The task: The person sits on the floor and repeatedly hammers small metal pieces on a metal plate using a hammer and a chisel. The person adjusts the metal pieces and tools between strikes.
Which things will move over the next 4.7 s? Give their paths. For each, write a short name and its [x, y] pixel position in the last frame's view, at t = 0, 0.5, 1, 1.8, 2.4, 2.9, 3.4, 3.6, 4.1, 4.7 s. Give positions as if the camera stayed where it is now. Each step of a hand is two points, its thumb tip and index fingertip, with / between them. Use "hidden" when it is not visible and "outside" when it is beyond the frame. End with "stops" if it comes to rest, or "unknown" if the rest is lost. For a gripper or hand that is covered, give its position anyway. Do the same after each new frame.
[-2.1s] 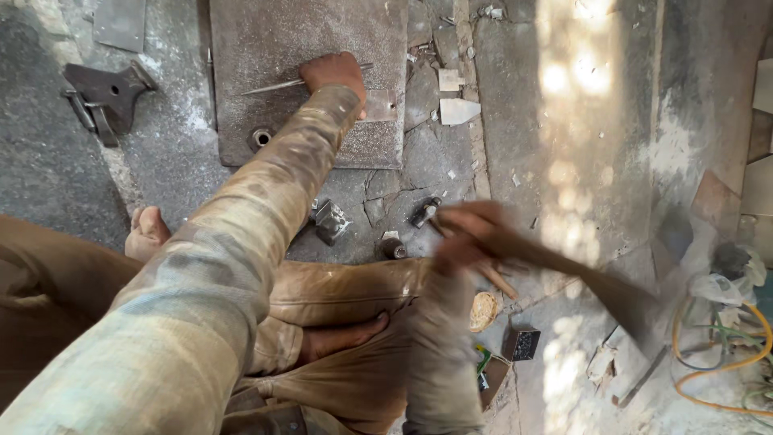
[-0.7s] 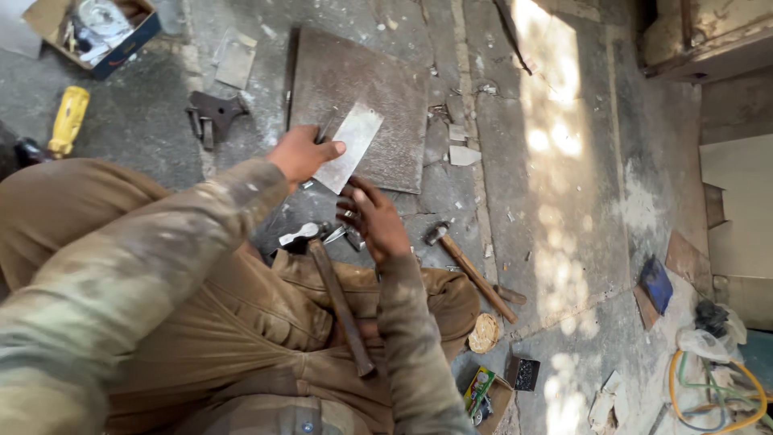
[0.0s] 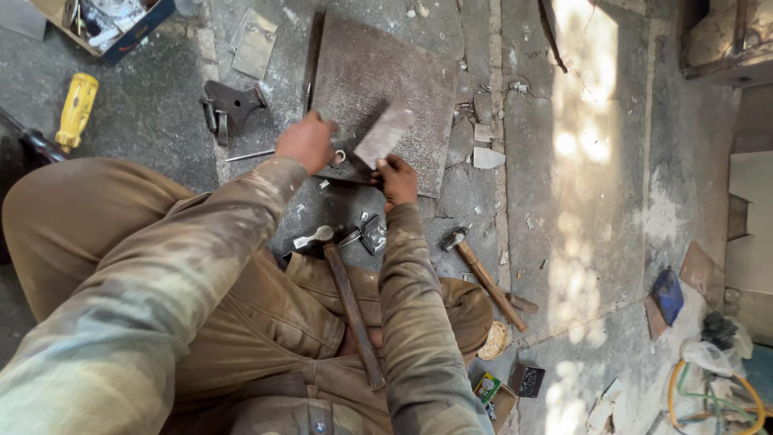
ball-peen hammer with dark wooden handle: [348, 300] [348, 300] [348, 300] [399, 260] [515, 181] [448, 205] [454, 250] [445, 246] [643, 296] [487, 195]
flat rectangular metal strip: [383, 134] [346, 121] [345, 121] [331, 142] [331, 142] [331, 142] [331, 142] [331, 142] [420, 147] [414, 150]
long thin metal punch: [273, 152] [327, 94] [331, 94] [377, 143] [368, 141] [362, 133] [487, 132] [468, 125] [369, 124] [372, 124]
left hand: [332, 149]/[335, 131] [335, 77]/[327, 72] [346, 86]/[338, 79] [389, 144]/[385, 143] [381, 145]/[380, 146] [374, 143]/[374, 137] [471, 122]/[466, 125] [446, 123]/[443, 124] [392, 153]/[373, 129] [395, 161]/[381, 122]
right hand: [378, 159]/[380, 154] [348, 155]/[351, 151] [346, 153]/[350, 149] [395, 294]/[402, 279] [492, 249]/[506, 217] [430, 265]/[458, 225] [430, 263]/[456, 248] [425, 263]/[449, 247] [534, 259]/[560, 244] [447, 223]/[489, 207]

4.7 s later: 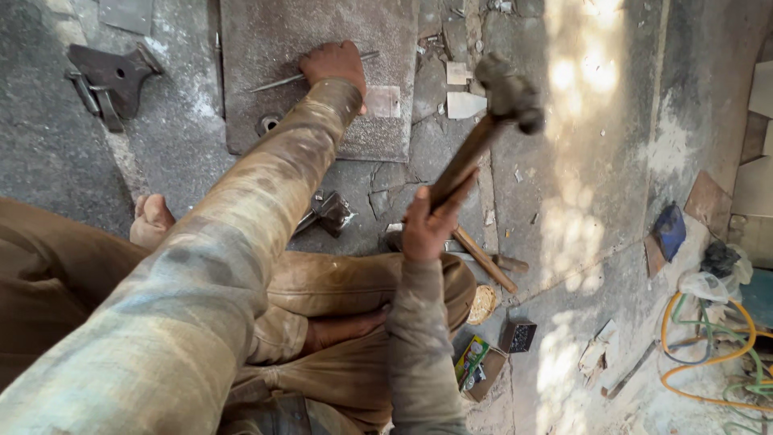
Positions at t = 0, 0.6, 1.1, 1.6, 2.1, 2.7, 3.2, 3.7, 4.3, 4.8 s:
ball-peen hammer with dark wooden handle: [469, 151] [449, 197] [447, 177] [460, 169] [457, 162] [440, 131] [453, 141] [395, 167] [432, 220] [424, 190]
flat rectangular metal strip: [374, 100] [350, 108] stops
long thin metal punch: [308, 75] [309, 138] [244, 231] [252, 188] stops
short thick steel chisel: [306, 221] [306, 221] [312, 207] [318, 192] [317, 62] [311, 59] [328, 65] [334, 84] [332, 99] [339, 103]
left hand: [361, 108]/[338, 57] [334, 123]/[329, 111] [300, 223]/[289, 206] [301, 192]/[298, 186] [325, 69]/[325, 58] [329, 73]/[325, 72] [344, 80]/[329, 78] [342, 90]/[333, 78] [333, 94]/[326, 92] [339, 107]/[329, 103]
right hand: [421, 190]/[472, 166] [404, 177]/[409, 172] [397, 178]/[401, 174] [401, 174]/[406, 172] [405, 173]/[408, 172] [418, 181]/[425, 166] [425, 213]/[475, 174] [382, 209]/[413, 166] [402, 262]/[440, 219] [391, 218]/[446, 185]

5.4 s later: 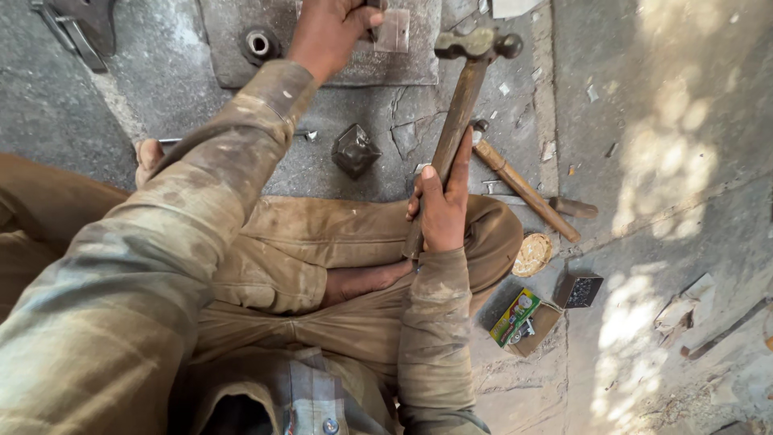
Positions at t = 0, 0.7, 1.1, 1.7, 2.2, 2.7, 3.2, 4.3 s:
ball-peen hammer with dark wooden handle: [455, 127] [628, 209] [452, 119] [489, 97] [440, 77] [475, 145] [472, 143] [349, 33]
flat rectangular metal strip: [380, 29] [380, 29] [380, 29] [380, 29] [380, 29] [380, 37] outside outside
short thick steel chisel: [376, 17] [391, 21] [363, 4] [366, 6] outside [357, 116] stops
left hand: [380, 16]/[377, 10] [390, 34]/[382, 24] [360, 0]/[356, 7] outside/[350, 4] [388, 3]/outside [357, 59]/[358, 43] outside outside
right hand: [428, 170]/[472, 130] [455, 188]/[477, 174] [426, 167]/[470, 124] [450, 162]/[513, 113] [429, 146]/[471, 93] [422, 152]/[426, 145] [418, 147]/[433, 134] [346, 96]/[367, 30]

